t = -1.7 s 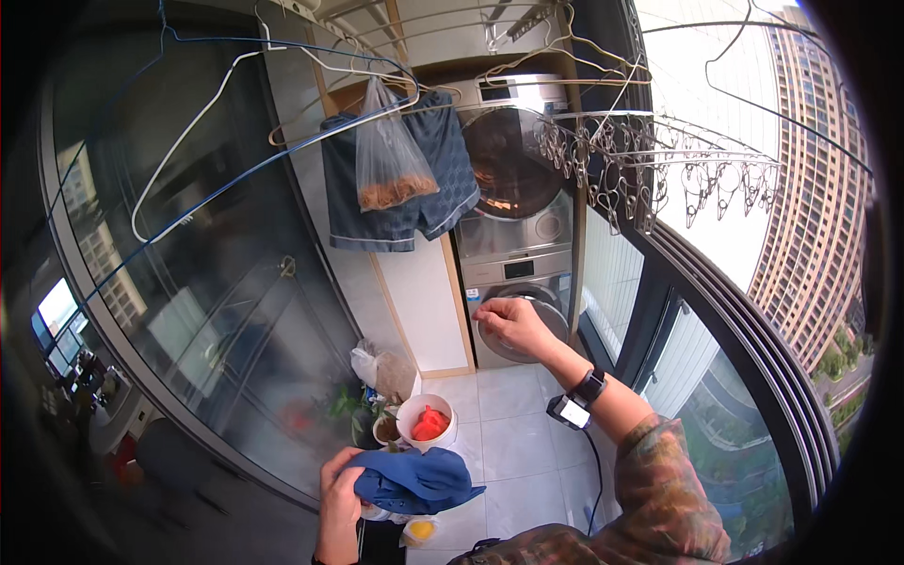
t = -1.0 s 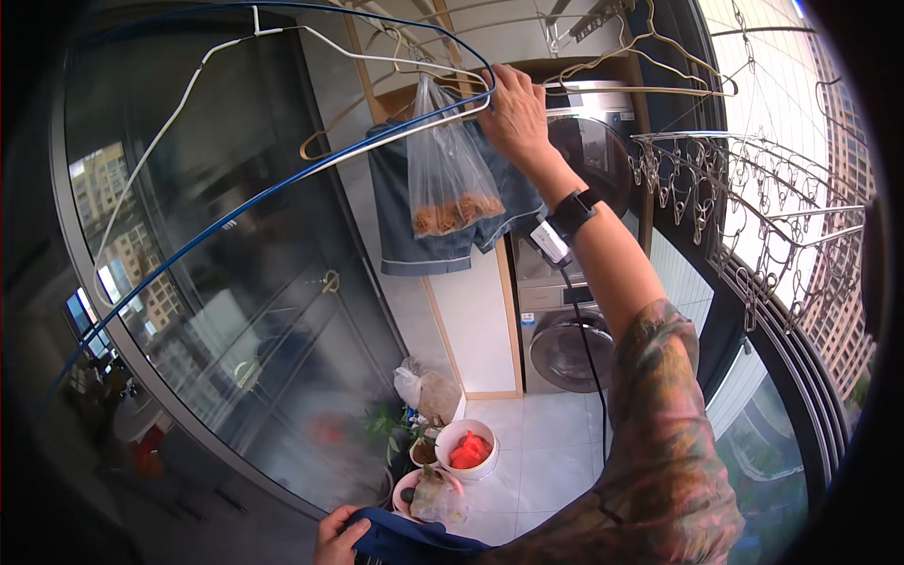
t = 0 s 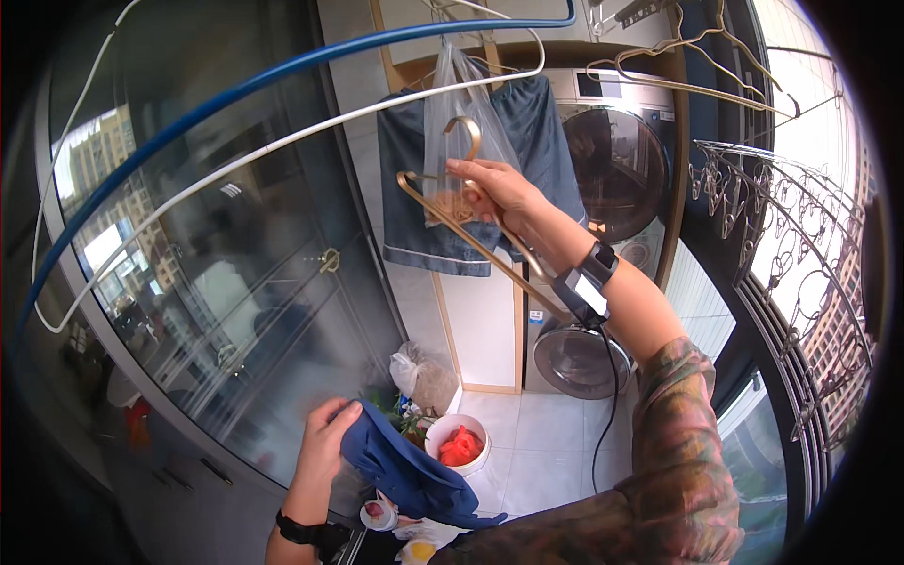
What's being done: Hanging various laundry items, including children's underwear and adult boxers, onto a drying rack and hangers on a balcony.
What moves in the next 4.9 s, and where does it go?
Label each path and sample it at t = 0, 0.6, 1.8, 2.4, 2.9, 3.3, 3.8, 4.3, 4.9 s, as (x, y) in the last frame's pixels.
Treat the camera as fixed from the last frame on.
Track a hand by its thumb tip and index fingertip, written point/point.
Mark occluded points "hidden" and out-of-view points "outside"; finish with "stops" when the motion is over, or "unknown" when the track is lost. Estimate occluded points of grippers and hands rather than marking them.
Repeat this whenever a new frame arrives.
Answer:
navy blue polo shirt: (407, 475) (422, 396) (432, 420) (441, 414) (496, 415) (535, 401) (518, 407) (557, 400) (564, 335)
gold metal hanger: (473, 226) (433, 256) (420, 335) (419, 325) (468, 337) (500, 355) (490, 365) (560, 309) (597, 246)
left hand: (357, 404)/(362, 407) (392, 300)/(396, 310) (378, 374)/(360, 368) (372, 362)/(358, 354) (425, 338)/(429, 335) (479, 333)/(485, 324) (474, 336)/(484, 338) (371, 352)/(383, 356) (389, 376)/(398, 379)
right hand: (461, 167)/(458, 170) (494, 287)/(490, 327) (451, 348)/(447, 324) (518, 341)/(512, 306) (587, 375)/(593, 357) (615, 379)/(621, 362) (605, 390)/(612, 373) (649, 352)/(657, 340) (667, 309)/(673, 304)

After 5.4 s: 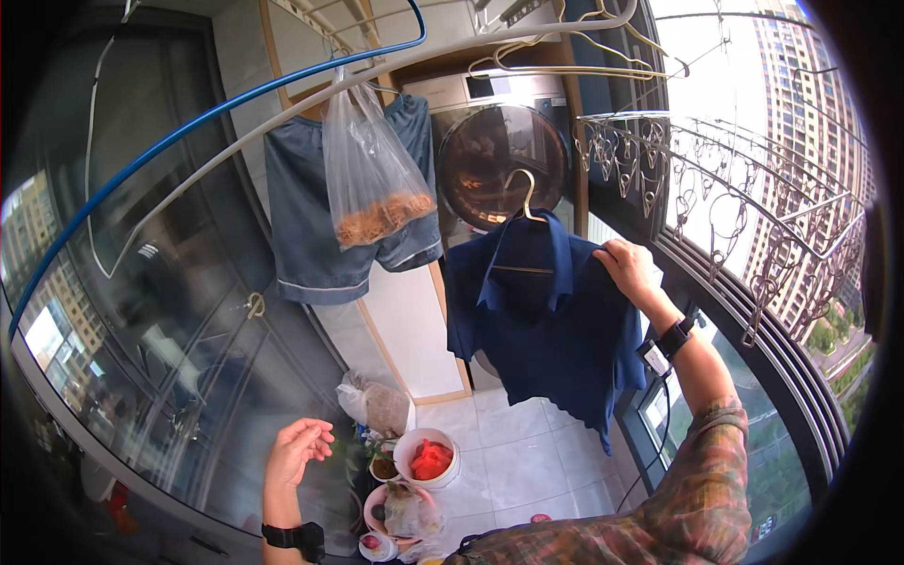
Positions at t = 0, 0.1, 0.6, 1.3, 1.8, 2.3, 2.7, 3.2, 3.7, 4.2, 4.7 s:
navy blue polo shirt: (548, 325) (549, 310) (528, 245) (530, 243) (525, 233) (500, 193) (477, 183) (336, 310) (375, 86) (451, 207) (480, 179)
gold metal hanger: (530, 216) (532, 207) (528, 143) (536, 119) (525, 124) (460, 97) (392, 70) (383, 66) (370, 66) (351, 78) (366, 81)
blue-gray satin shorts on a hanger: (353, 205) (353, 205) (353, 205) (353, 205) (392, 186) (432, 178) (432, 176) (422, 177) (424, 177) (414, 178) (424, 185)
left hand: (316, 428)/(327, 428) (318, 429)/(328, 429) (357, 380)/(365, 382) (387, 287)/(387, 294) (390, 257)/(398, 251) (372, 291)/(369, 285) (392, 307)/(390, 311) (387, 312)/(389, 313) (383, 311)/(387, 313) (382, 313)/(385, 316) (392, 311)/(395, 314)
right hand: (597, 254)/(606, 254) (594, 241)/(608, 244) (576, 174)/(589, 181) (589, 155)/(602, 167) (578, 158)/(590, 165) (508, 129)/(521, 135) (437, 97)/(449, 102) (429, 97)/(433, 100) (416, 95)/(422, 99) (408, 107)/(410, 104) (408, 96)/(417, 93)

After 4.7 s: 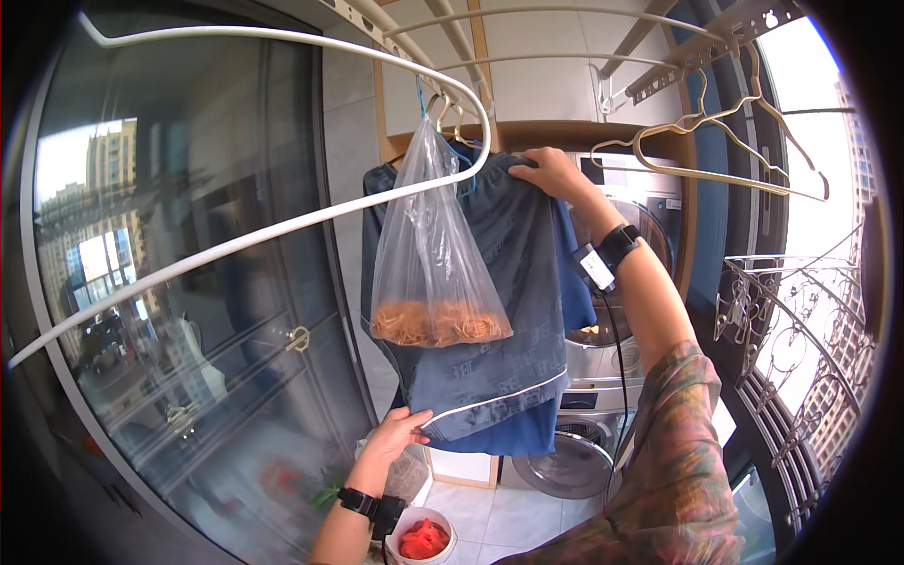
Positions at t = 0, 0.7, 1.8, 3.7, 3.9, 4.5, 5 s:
blue-gray satin shorts on a hanger: (501, 297) (490, 285) (524, 513) (416, 410) (416, 410) (416, 410) hidden
left hand: (430, 412)/(432, 414) (420, 392)/(424, 396) outside outside outside outside outside
right hand: (511, 167)/(523, 164) (508, 159)/(522, 168) (637, 436)/(643, 421) unknown

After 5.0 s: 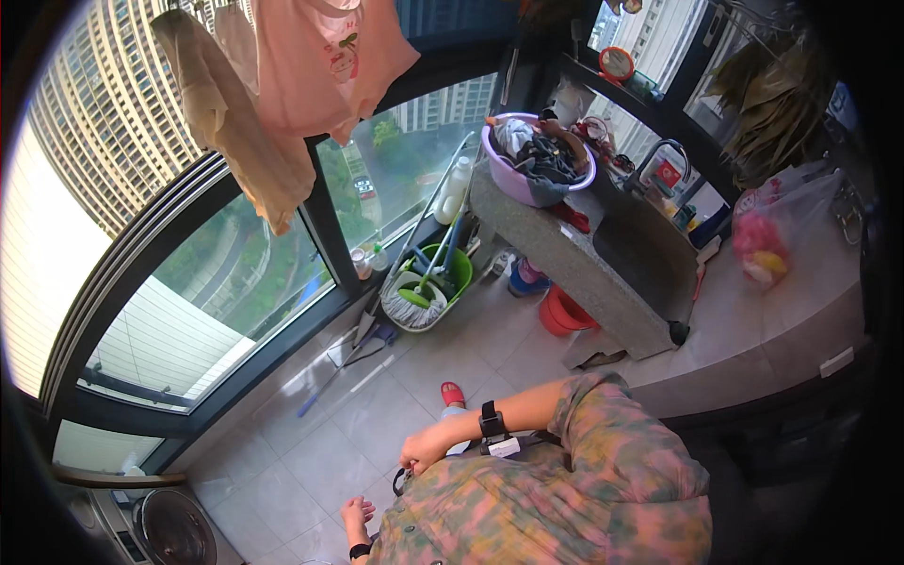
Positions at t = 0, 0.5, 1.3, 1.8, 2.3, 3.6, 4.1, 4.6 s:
gray polo shirt with olive collar: (530, 148) (530, 148) (524, 152) (530, 145) (573, 111) (563, 98) (432, 265) (415, 273)
left hand: (359, 496)/(362, 496) (381, 444)/(381, 446) (409, 394)/(409, 398) (412, 386)/(413, 390) (419, 329)/(417, 333) (493, 213)/(468, 169) (356, 269)/(350, 259) (388, 278)/(378, 261)
right hand: (418, 472)/(410, 467) (502, 261)/(499, 262) (526, 153)/(529, 138) (554, 122)/(553, 119) (614, 91)/(604, 84) (603, 88)/(578, 77) (472, 222)/(468, 227) (422, 294)/(395, 265)

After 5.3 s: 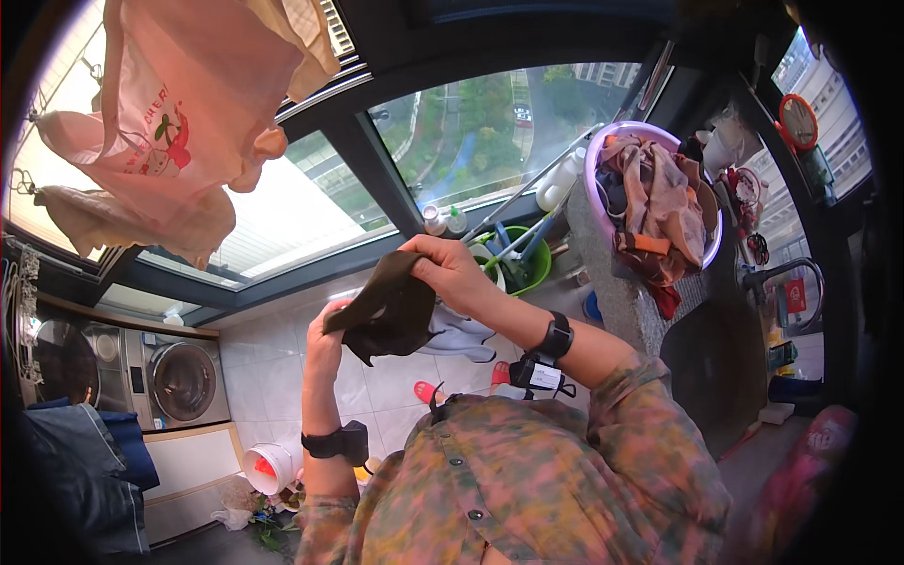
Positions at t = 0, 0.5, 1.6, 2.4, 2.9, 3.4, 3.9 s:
gray polo shirt with olive collar: (395, 314) (427, 325) (262, 463) (247, 527) (264, 535) (263, 558) (281, 532)
gold metal hanger: hidden hidden hidden hidden hidden outside (181, 498)
left hand: (351, 315)/(359, 306) (374, 315)/(378, 300) (245, 480)/(245, 473) (224, 552)/(218, 545) (240, 563)/(235, 556) outside outside/(253, 561)
right hand: (410, 264)/(400, 264) (485, 330)/(459, 309) (248, 428)/(245, 426) unknown

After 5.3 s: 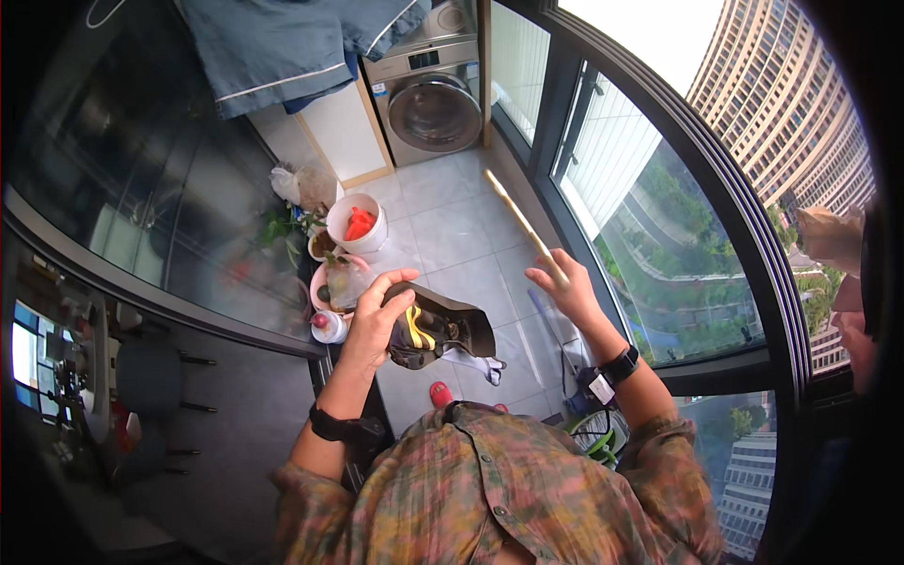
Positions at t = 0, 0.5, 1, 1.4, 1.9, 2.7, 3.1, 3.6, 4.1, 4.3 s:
gray polo shirt with olive collar: (438, 332) (468, 323) (473, 284) (522, 276) (495, 258) (501, 195) (458, 120) (441, 72) (459, 22) outside
gold metal hanger: (525, 229) (610, 280) (471, 272) (509, 253) (478, 234) (473, 167) (443, 125) (461, 26) outside outside
left hand: (413, 299)/(418, 278) (440, 269)/(447, 256) (383, 278)/(386, 261) (463, 295)/(462, 270) (406, 255)/(404, 243) (428, 188)/(426, 161) (363, 102)/(369, 96) (302, 100)/(306, 97) (282, 105)/(287, 107) (300, 99)/(303, 99)
right hand: (532, 263)/(540, 263) (619, 238)/(582, 275) (514, 244)/(524, 255) (486, 261)/(487, 261) (551, 252)/(560, 218) (586, 192)/(589, 174) (543, 120)/(536, 100) (521, 42)/(519, 35) outside outside

